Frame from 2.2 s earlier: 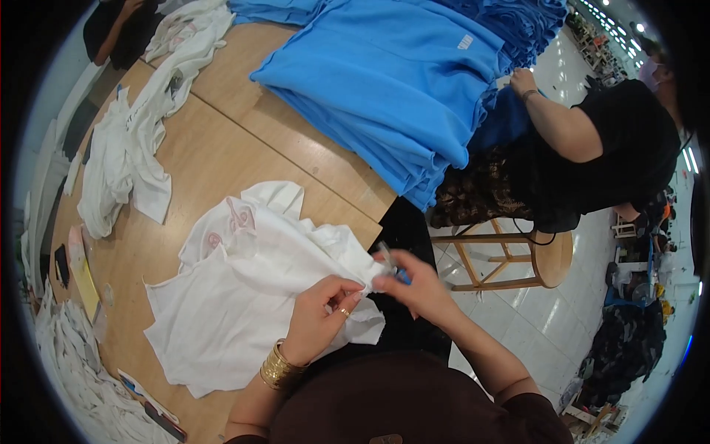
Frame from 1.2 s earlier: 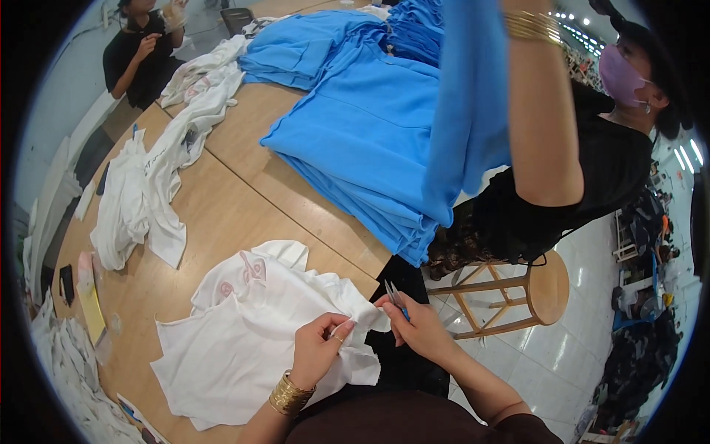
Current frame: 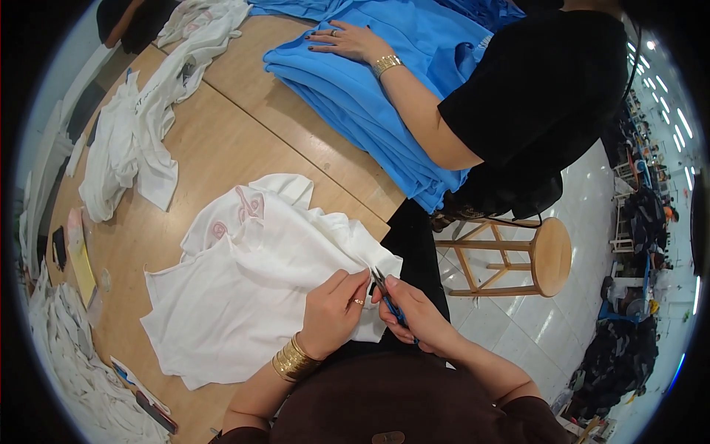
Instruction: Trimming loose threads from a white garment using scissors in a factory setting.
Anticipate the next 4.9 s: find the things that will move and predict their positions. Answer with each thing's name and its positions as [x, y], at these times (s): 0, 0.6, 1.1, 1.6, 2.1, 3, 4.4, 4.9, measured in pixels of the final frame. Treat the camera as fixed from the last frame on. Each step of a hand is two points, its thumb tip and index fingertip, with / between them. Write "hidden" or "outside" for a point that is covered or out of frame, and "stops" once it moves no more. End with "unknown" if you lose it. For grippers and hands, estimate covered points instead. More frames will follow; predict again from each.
blue-handled thread scissors: [389, 300] [394, 275] [406, 249] [390, 288] [379, 283] [374, 278] [379, 280] [381, 279]
right hand: [391, 278]/[374, 303] [368, 278]/[377, 260] [396, 255]/[395, 250] [383, 292]/[377, 301] [379, 286]/[378, 292] [376, 280]/[379, 290] [384, 281]/[388, 302] [382, 283]/[386, 291]

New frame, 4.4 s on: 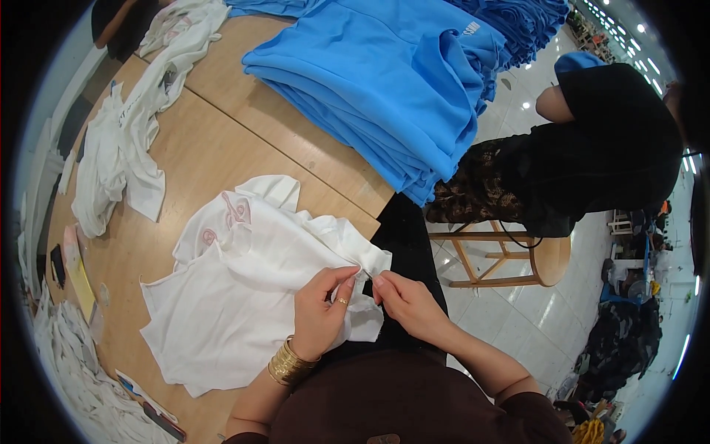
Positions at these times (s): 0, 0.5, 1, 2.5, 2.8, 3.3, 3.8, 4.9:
white garment with pink print: [259, 287] [258, 287] [259, 287] [288, 240] [285, 224] [258, 257] [241, 298] [257, 284]
blue-handled thread scissors: [372, 279] [373, 278] [372, 273] [342, 243] [323, 256] [348, 244] [398, 267] [379, 295]
left hand: [351, 281]/[356, 268] [355, 282]/[358, 268] [349, 280]/[354, 267] [305, 271]/[304, 266] [308, 265]/[303, 262] [323, 262]/[320, 258] [356, 272]/[351, 265] [349, 279]/[347, 271]
right hand: [377, 279]/[382, 300] [375, 281]/[380, 289] [377, 276]/[380, 292] [340, 267]/[343, 250] [330, 273]/[332, 255] [351, 255]/[350, 234] [382, 270]/[382, 269] [380, 271]/[368, 310]

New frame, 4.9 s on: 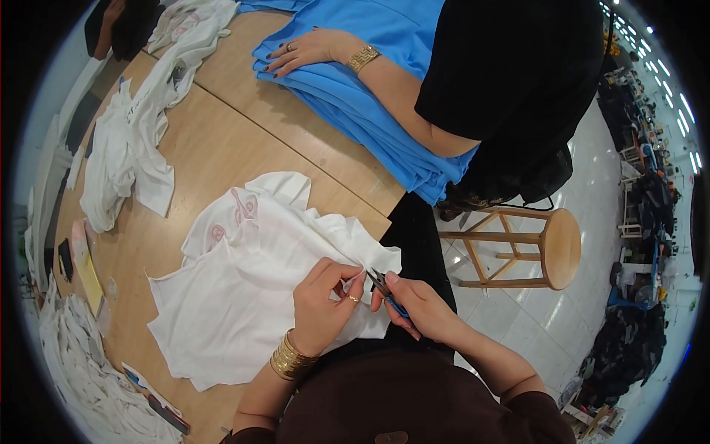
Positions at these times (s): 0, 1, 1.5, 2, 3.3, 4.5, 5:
blue-handled thread scissors: [389, 296] [379, 262] [381, 283] [381, 276] [381, 283] [381, 280] [383, 270]
right hand: [390, 273]/[377, 311] [386, 265]/[382, 293] [391, 276]/[383, 306] [389, 270]/[382, 301] [388, 276]/[389, 307] [388, 274]/[391, 305] [389, 268]/[386, 298]

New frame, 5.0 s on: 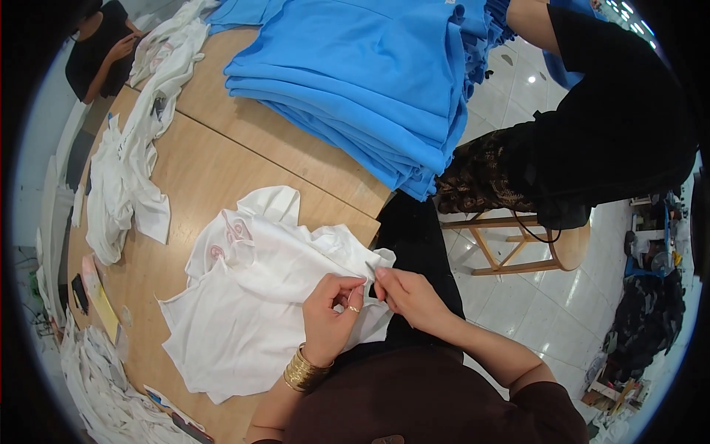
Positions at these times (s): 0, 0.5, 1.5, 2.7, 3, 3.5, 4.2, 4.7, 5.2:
white garment with pink print: [266, 296] [267, 296] [268, 296] [269, 297] [268, 297] [269, 297] [266, 299] [266, 293] [248, 310]
blue-handled thread scissors: [375, 273] [379, 289] [386, 299] [376, 288] [376, 288] [397, 274] [399, 265] [379, 298] [379, 299]
left hand: [360, 290]/[360, 282] [359, 288]/[358, 279] [358, 291]/[358, 281] [353, 293]/[356, 281] [354, 294]/[357, 283] [354, 297]/[357, 287] [346, 286]/[345, 281] [345, 284]/[345, 275] [357, 286]/[355, 276]
right hand: [380, 271]/[382, 301] [384, 281]/[389, 312] [383, 280]/[388, 315] [378, 284]/[384, 312] [379, 282]/[386, 311] [379, 273]/[384, 275] [381, 270]/[386, 255] [379, 275]/[370, 306] unknown

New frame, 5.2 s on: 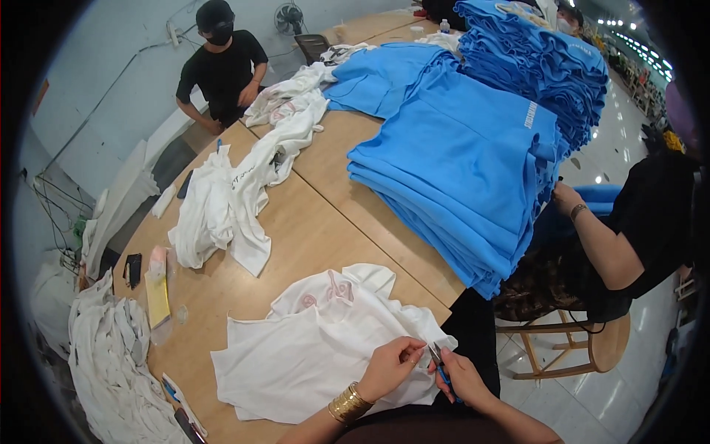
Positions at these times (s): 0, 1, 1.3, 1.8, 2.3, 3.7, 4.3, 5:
white garment with pink print: [322, 349] [345, 344] stops

